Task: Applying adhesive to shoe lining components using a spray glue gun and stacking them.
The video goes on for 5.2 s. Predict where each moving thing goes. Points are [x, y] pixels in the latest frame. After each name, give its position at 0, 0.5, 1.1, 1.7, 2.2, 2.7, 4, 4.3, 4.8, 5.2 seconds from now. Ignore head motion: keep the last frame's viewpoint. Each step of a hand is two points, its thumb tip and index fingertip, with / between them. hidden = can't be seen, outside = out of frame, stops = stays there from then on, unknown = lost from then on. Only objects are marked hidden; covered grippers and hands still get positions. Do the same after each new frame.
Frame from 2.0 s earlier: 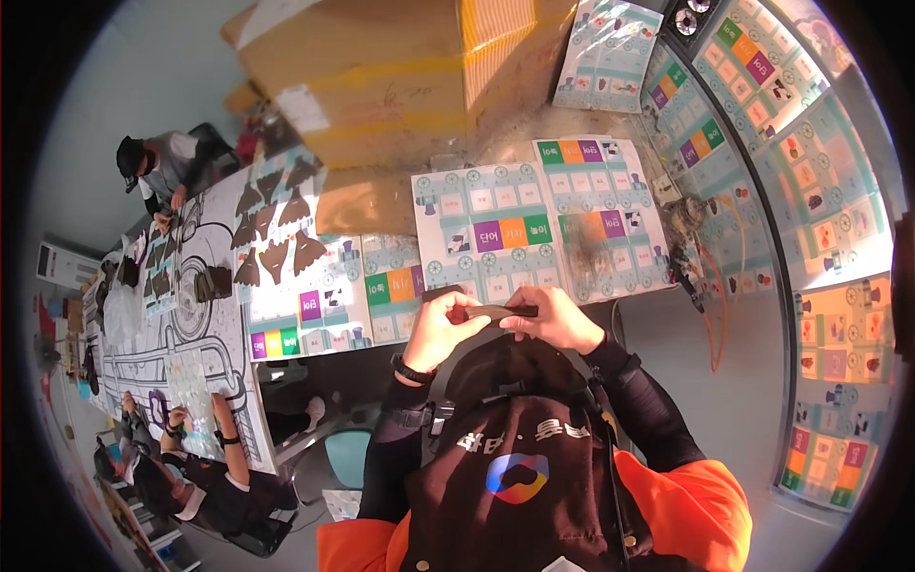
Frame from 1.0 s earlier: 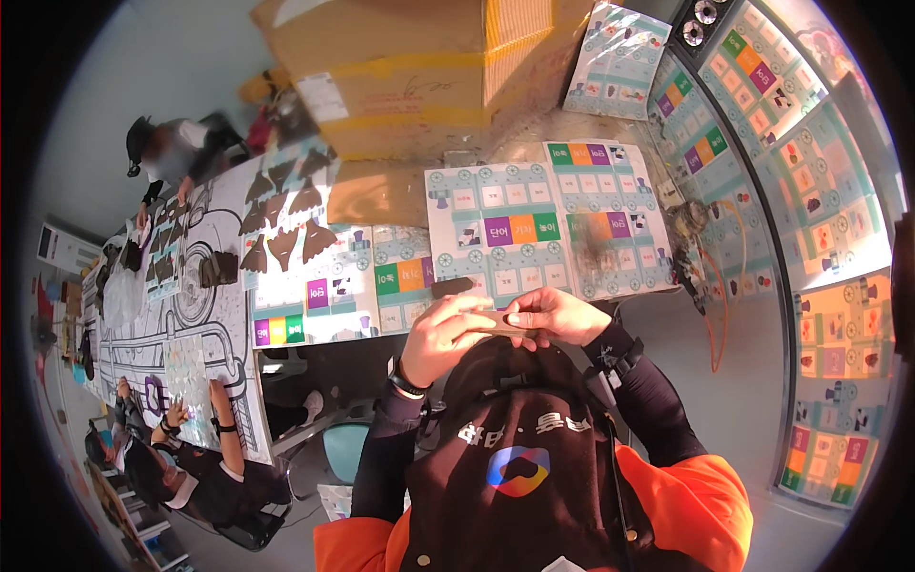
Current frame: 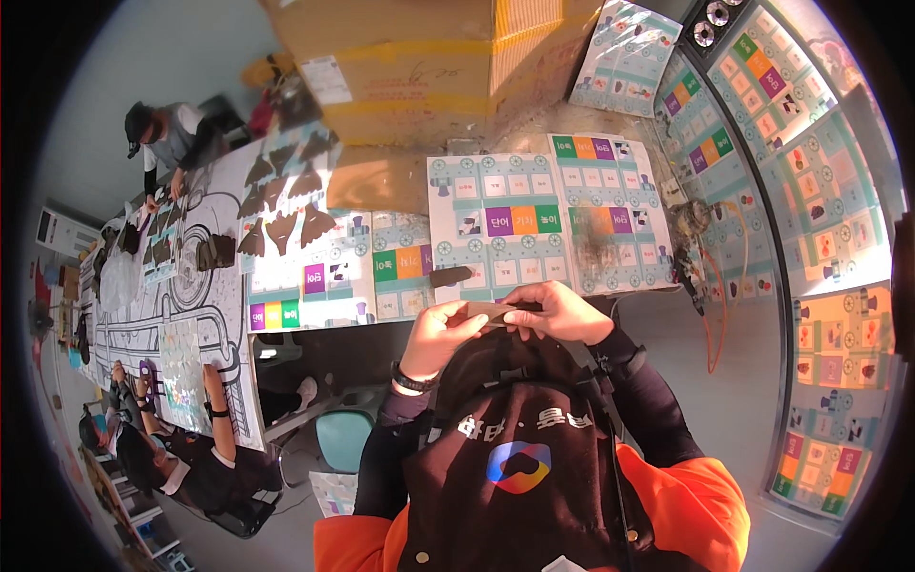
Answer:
long stack of brown lining strips: [492, 312] [502, 333] [529, 326] [572, 274] [581, 245] [581, 249] [594, 246] [590, 241] [594, 250] [593, 251]
left hand: [482, 319]/[486, 312] [495, 340]/[499, 328] [517, 329]/[515, 319] [578, 277]/[563, 263] [545, 282]/[535, 276] [569, 267]/[565, 259] [554, 270]/[553, 258] [556, 272]/[556, 260] [580, 254]/[580, 246] [577, 230]/[577, 227]
right hand: [510, 318]/[503, 317] [525, 343]/[514, 325] [543, 333]/[535, 322] [577, 289]/[576, 284] [584, 247]/[586, 245] [587, 256]/[592, 253] [602, 248]/[602, 221] [593, 258]/[591, 232] [602, 244]/[601, 241] [597, 228]/[597, 226]

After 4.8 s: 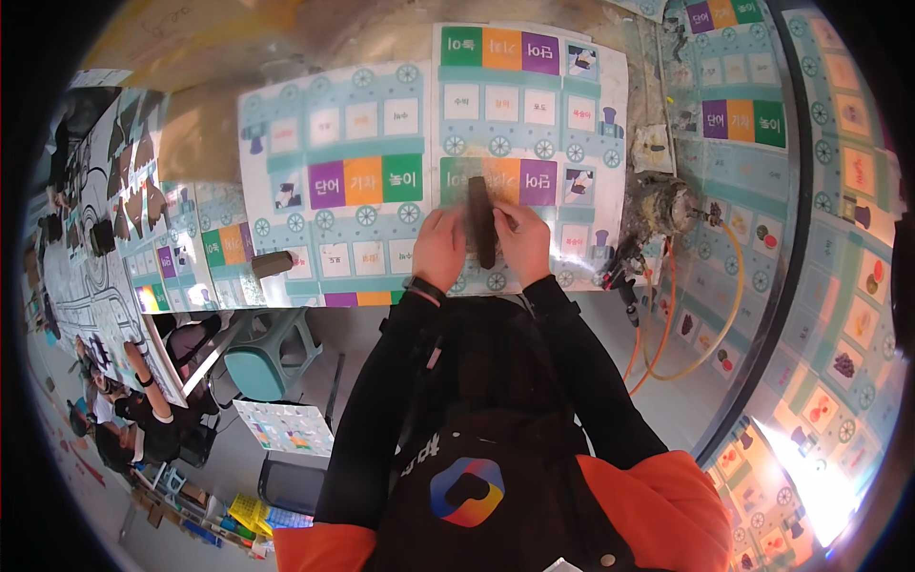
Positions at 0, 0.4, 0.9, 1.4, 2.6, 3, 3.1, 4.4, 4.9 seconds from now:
spray glue gun with hoses: [623, 267] [623, 267] [623, 267] [623, 267] [623, 267] [623, 267] [623, 267] [623, 265] [533, 232]
left hand: [457, 226]/[461, 212] [463, 183]/[465, 179] [465, 188]/[465, 184] [464, 187]/[464, 182] [451, 194]/[455, 187] [470, 226]/[465, 225] [473, 228]/[467, 228] [490, 266]/[489, 238] [495, 263]/[491, 235]
right hand: [498, 214]/[499, 207] [497, 183]/[500, 178] [488, 185]/[492, 177] [486, 186]/[492, 176] [503, 236]/[509, 200] [494, 227]/[496, 214] [494, 227]/[496, 214] [621, 286]/[633, 257] [544, 262]/[530, 239]

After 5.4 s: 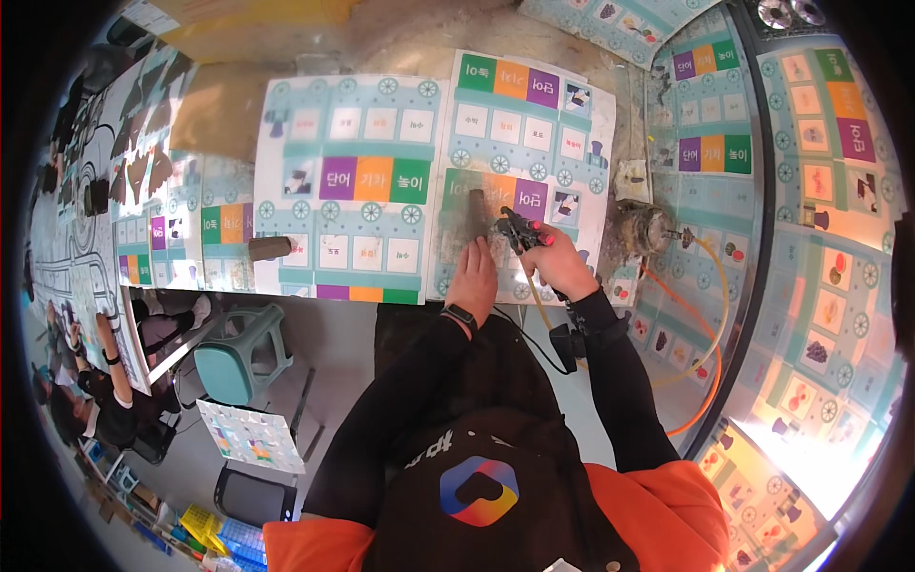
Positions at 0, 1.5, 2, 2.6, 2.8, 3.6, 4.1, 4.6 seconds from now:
long stack of brown lining strips: [479, 220] [478, 222] [474, 230] [475, 228] [474, 226] [482, 228] [491, 222] [271, 225]
spray glue gun with hoses: [522, 233] [529, 223] [593, 273] [593, 283] stops
left hand: [486, 275]/[485, 247] [485, 272]/[485, 246] [378, 289]/[378, 272] [301, 332]/[299, 323] [291, 338]/[288, 329] [282, 363]/[281, 356] [300, 389]/[301, 385] [277, 410]/[282, 406]
right hand: [532, 260]/[522, 243] [530, 251]/[523, 234] [586, 292]/[599, 270] [475, 234]/[487, 229] [473, 230]/[484, 227] [479, 230]/[491, 227] [489, 220]/[495, 222] [280, 222]/[295, 205]

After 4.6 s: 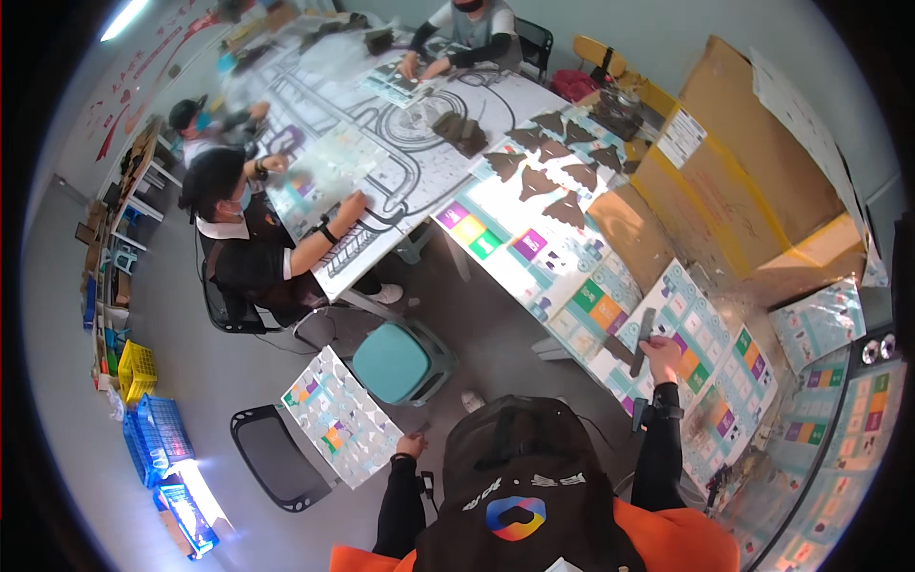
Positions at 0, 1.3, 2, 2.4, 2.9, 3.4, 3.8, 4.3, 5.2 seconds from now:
long stack of brown lining strips: [642, 342] [477, 119] [470, 106] [470, 106] hidden hidden hidden hidden hidden
short stack of brown lining strips: [619, 349] [619, 349] [619, 349] [615, 348] [613, 352] [631, 364] [630, 362] [641, 374] [684, 387]
left hand: [421, 435]/[424, 435] [393, 389]/[390, 388] [381, 412]/[381, 407] [385, 397]/[384, 393] [505, 384]/[502, 373] [615, 379]/[619, 350] [613, 376]/[615, 347] [624, 375]/[627, 361] [667, 390]/[665, 383]
right hand: [641, 343]/[650, 342] [477, 122]/[485, 121] [512, 246]/[511, 246] [618, 362]/[628, 353] [610, 364]/[613, 357] [627, 377]/[630, 367] [626, 377]/[628, 364] [638, 383]/[642, 375] [682, 405]/[684, 392]

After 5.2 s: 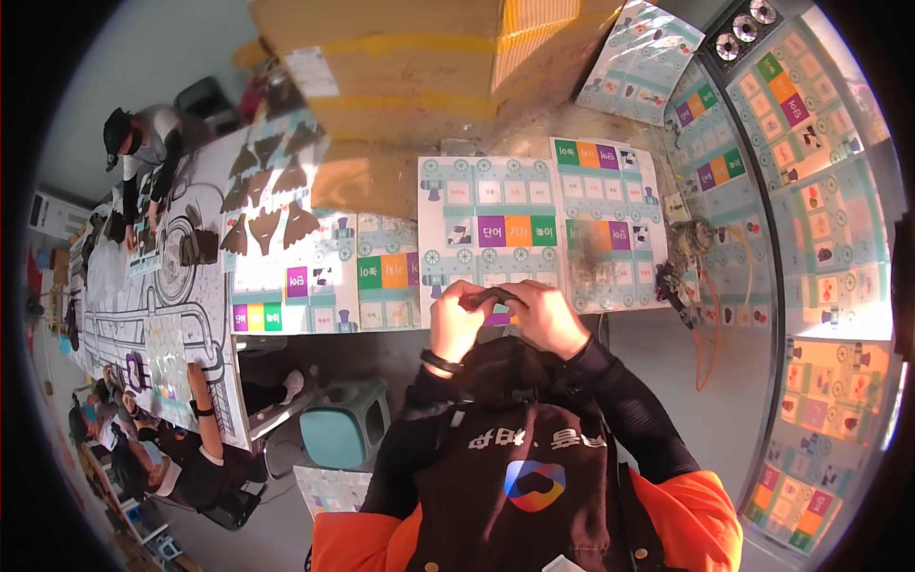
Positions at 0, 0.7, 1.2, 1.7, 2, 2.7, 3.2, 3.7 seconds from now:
short stack of brown lining strips: [493, 295] [548, 286] [588, 266] [588, 264] [592, 266] [594, 267] [590, 259] [591, 259]
spray glue gun with hoses: [669, 287] [669, 287] [669, 287] [669, 287] [669, 287] [663, 286] [669, 267] [654, 257]
left hand: [491, 301]/[485, 294] [538, 294]/[533, 286] [546, 289]/[532, 270] [445, 377]/[437, 376] [448, 380]/[442, 378] [576, 303]/[583, 289] [592, 293]/[593, 278] [594, 294]/[593, 287]
right hand: [516, 305]/[507, 290] [556, 297]/[544, 285] [578, 269]/[576, 266] [580, 265]/[585, 269] [585, 266]/[594, 269] [665, 313]/[669, 288] [667, 290]/[660, 273] [655, 284]/[645, 268]

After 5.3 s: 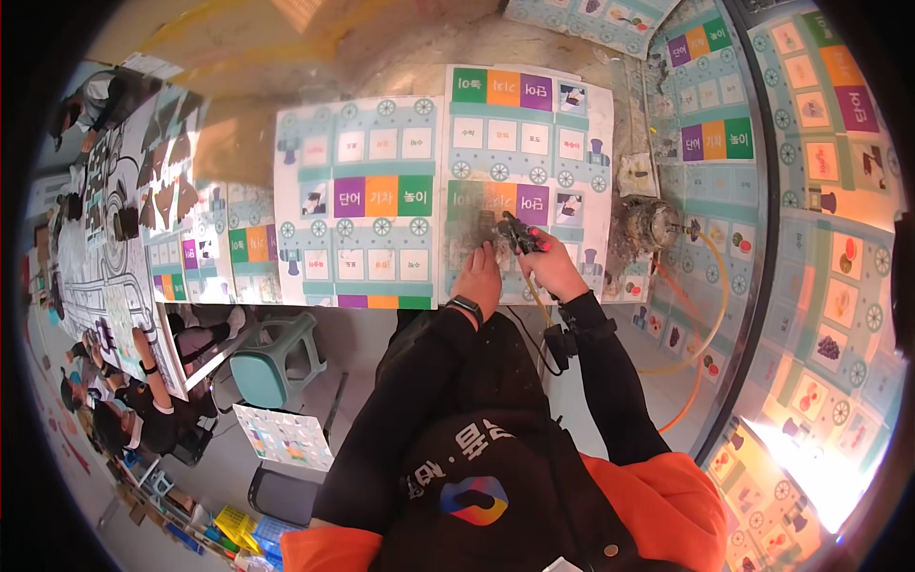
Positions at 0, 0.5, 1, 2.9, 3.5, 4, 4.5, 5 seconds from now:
short stack of brown lining strips: [486, 230] [489, 230] [487, 248] [412, 196] [116, 215] [141, 169] [142, 172] [129, 177]
spray glue gun with hoses: [519, 237] [530, 240] [599, 268] [599, 288] hidden hidden hidden hidden
left hand: [489, 279]/[489, 253] [492, 277]/[492, 253] [453, 271]/[456, 253] [340, 431]/[345, 429] [174, 367]/[172, 366] [276, 435]/[276, 429] [259, 429]/[265, 427] [250, 416]/[254, 414]
right hand: [529, 263]/[519, 247] [535, 268]/[526, 251] [590, 283]/[606, 259] [421, 193]/[438, 184] [118, 212]/[125, 205] [146, 170]/[151, 160] [146, 164]/[152, 152] [141, 211]/[146, 195]

